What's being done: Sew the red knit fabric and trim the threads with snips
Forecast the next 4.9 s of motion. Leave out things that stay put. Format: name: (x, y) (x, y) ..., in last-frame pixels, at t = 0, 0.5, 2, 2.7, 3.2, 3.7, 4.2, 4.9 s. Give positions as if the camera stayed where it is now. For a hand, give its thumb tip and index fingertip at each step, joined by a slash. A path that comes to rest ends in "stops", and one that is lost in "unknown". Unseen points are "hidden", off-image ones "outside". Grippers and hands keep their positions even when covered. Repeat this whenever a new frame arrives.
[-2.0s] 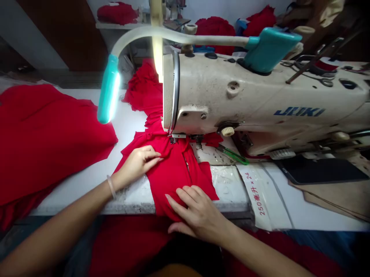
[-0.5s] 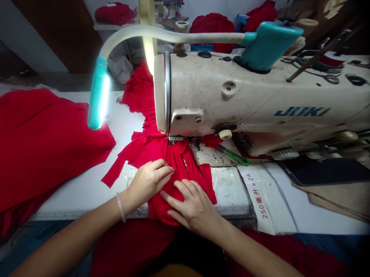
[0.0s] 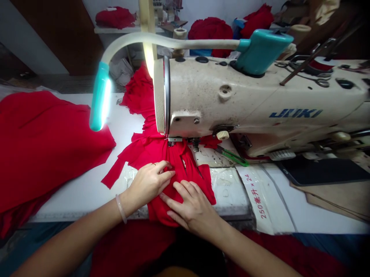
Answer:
red knit garment piece: (173, 171) (170, 171) (163, 161) (164, 159) (166, 159) (170, 158) (166, 156) (144, 140)
left hand: (171, 177)/(174, 174) (161, 178)/(171, 174) (150, 151)/(143, 151) (171, 161)/(168, 145) (168, 163)/(173, 160) (169, 162)/(171, 162) (168, 158)/(169, 154) (154, 125)/(152, 122)
right hand: (169, 210)/(162, 196) (179, 161)/(173, 153) (184, 151)/(183, 154) (178, 154)/(172, 144) (181, 175)/(170, 169) (180, 192)/(176, 188) (300, 168)/(293, 156) unknown

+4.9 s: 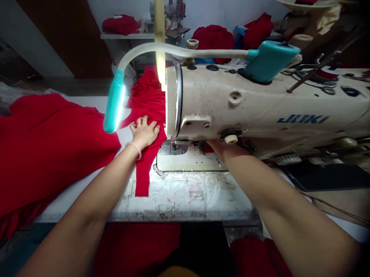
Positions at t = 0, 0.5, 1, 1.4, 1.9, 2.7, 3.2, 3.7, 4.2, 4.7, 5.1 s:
red knit garment piece: (149, 142) (155, 156) (158, 166) (155, 169) (152, 166) (149, 169) (151, 175) (147, 168) (148, 168) (150, 173) (143, 175)
green thread snips: hidden hidden (209, 178) (183, 159) (165, 197) (157, 195) (162, 206) (150, 182) (147, 179) (177, 192) (170, 183)
left hand: (159, 128)/(157, 125) (146, 140)/(137, 129) (141, 158)/(157, 154) (136, 177)/(140, 159) (136, 173)/(142, 160) (142, 180)/(144, 178) (130, 181)/(131, 176) (128, 180)/(128, 188) (133, 194)/(136, 199) (150, 211)/(146, 179) (140, 194)/(143, 180)

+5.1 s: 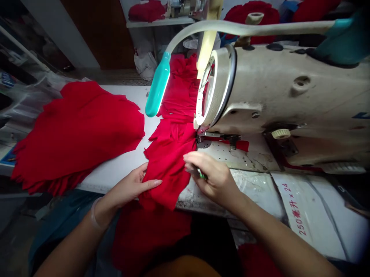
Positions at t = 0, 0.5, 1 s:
green thread snips: (198, 172) (186, 195) (193, 202)
left hand: (164, 179)/(166, 167) (164, 178)/(172, 165) (169, 184)/(168, 159)
right hand: (193, 168)/(180, 159) (198, 187)/(186, 182) (200, 188)/(188, 184)

